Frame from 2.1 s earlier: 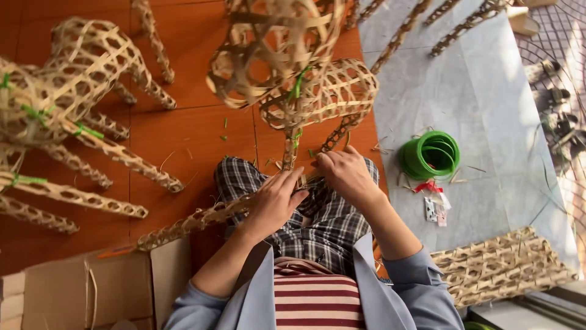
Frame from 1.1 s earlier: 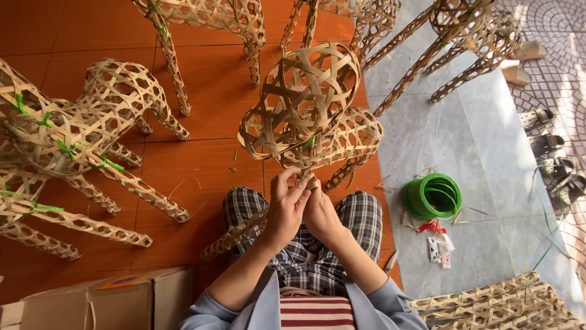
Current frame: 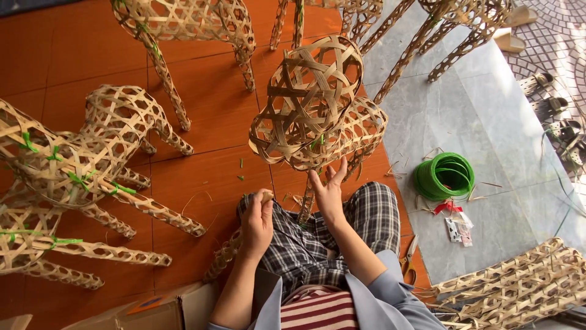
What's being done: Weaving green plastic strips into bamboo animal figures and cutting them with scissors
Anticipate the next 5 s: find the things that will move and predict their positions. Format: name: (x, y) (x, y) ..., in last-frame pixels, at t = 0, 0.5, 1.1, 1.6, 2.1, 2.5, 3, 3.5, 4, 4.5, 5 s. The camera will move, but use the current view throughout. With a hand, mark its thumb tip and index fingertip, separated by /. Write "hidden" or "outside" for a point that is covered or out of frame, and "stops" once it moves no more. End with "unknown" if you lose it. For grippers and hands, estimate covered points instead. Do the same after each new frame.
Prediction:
woven bamboo horse figure: (325, 128) (323, 122) (321, 129) (311, 136) (325, 139) (327, 145) (320, 148) (331, 142) (346, 139) (346, 133) (334, 119)
woven bamboo leg tube: (224, 255) (231, 255) (216, 255) (196, 261) (211, 246) (230, 222) (231, 231) (241, 221) (238, 250) (230, 247) (290, 172)
left hand: (269, 201)/(269, 191) (285, 194)/(285, 180) (290, 175)/(293, 170) (288, 176)/(281, 164) (299, 164)/(292, 159) (300, 172)/(295, 181) (292, 172)/(288, 179) (307, 168)/(299, 178) (315, 175)/(310, 187) (326, 170)/(311, 176) (296, 140)/(307, 135)
right hand: (311, 170)/(346, 157) (299, 161)/(329, 147) (334, 154)/(332, 134) (325, 164)/(327, 138) (335, 174)/(336, 155) (325, 173)/(332, 168) (331, 173)/(331, 159) (341, 174)/(338, 159) (345, 168)/(337, 154) (351, 169)/(340, 154) (344, 176)/(346, 152)

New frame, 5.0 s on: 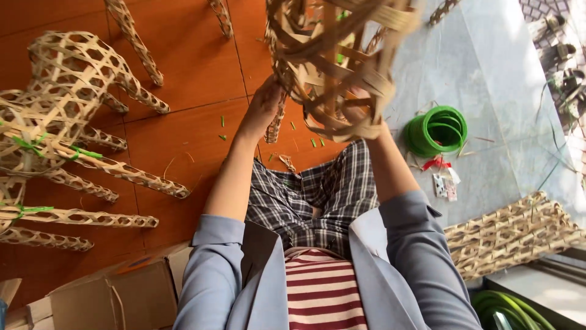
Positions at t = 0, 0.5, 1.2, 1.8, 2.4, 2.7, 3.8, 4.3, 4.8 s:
woven bamboo horse figure: (320, 60) (315, 76) (320, 83) (309, 57) (311, 52) (303, 78) (262, 88) (256, 96) (208, 95)
woven bamboo leg tube: (274, 124) (277, 141) (279, 146) (278, 148) (278, 148) (278, 151) (300, 164) (306, 171) (280, 175)
green plastic strip: hidden hidden hidden hidden hidden hidden (445, 158) (490, 156) (563, 179)
left hand: (279, 86)/(292, 82) (277, 97)/(285, 117) (277, 103)/(289, 122) (273, 99)/(288, 119) (276, 103)/(275, 126) (274, 105)/(283, 121) (263, 141)/(263, 128) (266, 143)/(269, 130) (235, 148)/(240, 146)
right hand: (332, 127)/(334, 101) (367, 134)/(368, 113) (366, 140)/(367, 120) (349, 75)/(354, 49) outside (354, 19)/outside (438, 181)/(441, 176) (500, 166)/(501, 164) outside

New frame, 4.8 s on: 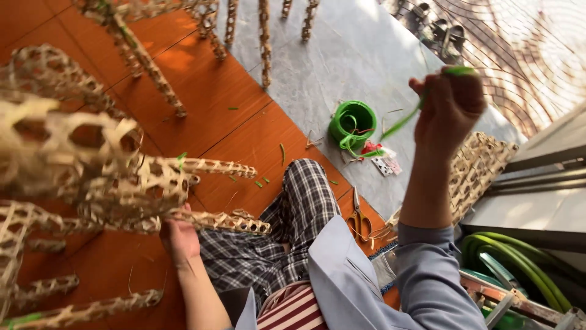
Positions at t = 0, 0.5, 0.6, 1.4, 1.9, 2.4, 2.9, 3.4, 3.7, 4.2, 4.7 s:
woven bamboo horse figure: (119, 188) (146, 177) (151, 184) (133, 188) (141, 186) (148, 183) (139, 191) (132, 195) (133, 192) (148, 186) (139, 189)
woven bamboo leg tube: (224, 222) (224, 231) (229, 238) (223, 246) (229, 243) (232, 242) (228, 250) (226, 253) (225, 257) (229, 246) (227, 250)
green plastic strip: (403, 121) (300, 169) (290, 173) (274, 175) (272, 179) (271, 169) (272, 191) (252, 239) (222, 222) (232, 225) (219, 257)
left hand: (168, 220)/(174, 216) (191, 196)/(202, 203) (192, 195)/(199, 199) (180, 223)/(185, 223) (187, 208)/(195, 209) (194, 221)/(202, 219) (209, 207)/(208, 208) (204, 213)/(202, 215) (193, 202)/(197, 204) (186, 216)/(192, 224) (198, 213)/(203, 222)
right hand: (436, 77)/(445, 77) (258, 189)/(256, 185) (241, 192)/(243, 189) (202, 192)/(199, 198) (196, 196)/(205, 206) (205, 190)/(207, 194) (204, 206)/(204, 210) (200, 225)/(201, 220) (189, 210)/(176, 215) (207, 191)/(203, 190) (208, 194)/(213, 197)

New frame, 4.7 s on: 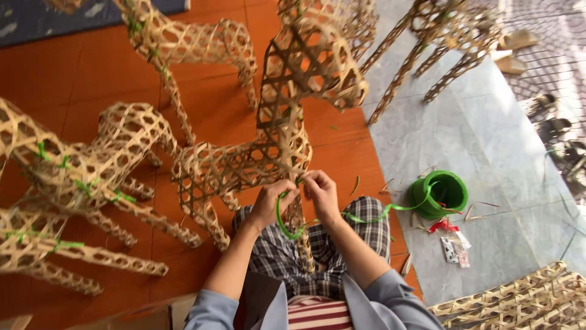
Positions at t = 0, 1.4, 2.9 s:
woven bamboo horse figure: (267, 147) (280, 136) (279, 133)
woven bamboo leg tube: (299, 229) (312, 237) (310, 239)
green plastic strip: (291, 231) (353, 189) (337, 195)
left hand: (300, 187)/(298, 196) (290, 191)/(289, 185) (284, 185)/(279, 189)
right hand: (306, 179)/(308, 183) (303, 191)/(294, 176) (289, 190)/(283, 184)

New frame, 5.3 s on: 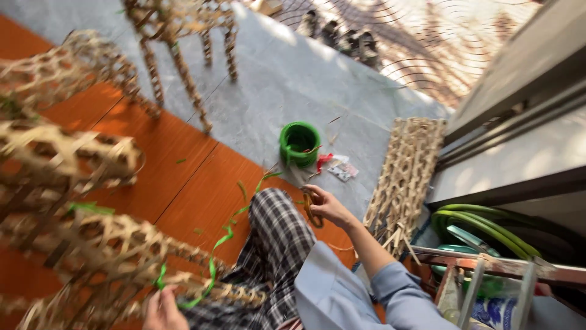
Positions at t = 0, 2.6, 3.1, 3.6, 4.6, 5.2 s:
woven bamboo horse figure: (87, 252) (99, 210) (98, 209) (98, 220) (106, 249) (30, 317)
woven bamboo leg tube: (220, 291) (246, 278) (243, 276) (239, 275) (208, 277) (190, 286)
green plastic strip: (218, 248) (242, 208) (241, 217) (243, 208) (203, 238) (279, 230)
scissors: (308, 194) (332, 233) stops
right hand: (303, 211)/(300, 190) (208, 268)/(201, 263) (194, 278)/(186, 271) (197, 264)/(198, 262) (213, 218)/(213, 218) (453, 145)/(454, 137)

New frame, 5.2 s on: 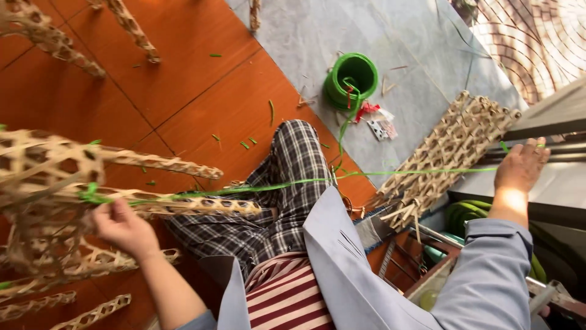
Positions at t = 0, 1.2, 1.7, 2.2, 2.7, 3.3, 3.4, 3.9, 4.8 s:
woven bamboo horse figure: (46, 188) (97, 181) (88, 178) (126, 134) (117, 136) (116, 118) (115, 120) (89, 133) (88, 141)
woven bamboo leg tube: (201, 205) (220, 209) (228, 215) (212, 159) (220, 167) (218, 165) (218, 166) (188, 181) (187, 200)
green plastic strip: (302, 182) (274, 155) (271, 154) (284, 144) (282, 145) (279, 143) (278, 145) (188, 132) (210, 170)
left hand: (115, 199)/(117, 204) (191, 197)/(191, 198) (113, 204)/(91, 209) (144, 159)/(137, 164) (104, 150)/(77, 139) (105, 111)/(106, 121) (98, 113)/(104, 112) (90, 123)/(96, 111) (109, 136)/(136, 152)
right hand: (516, 156)/(522, 148) (205, 194)/(199, 182) (204, 213)/(213, 199) (190, 161)/(211, 153) (189, 158)/(209, 154) (185, 155)/(204, 152) (184, 157)/(204, 152) (195, 129)/(190, 133) (99, 147)/(150, 163)

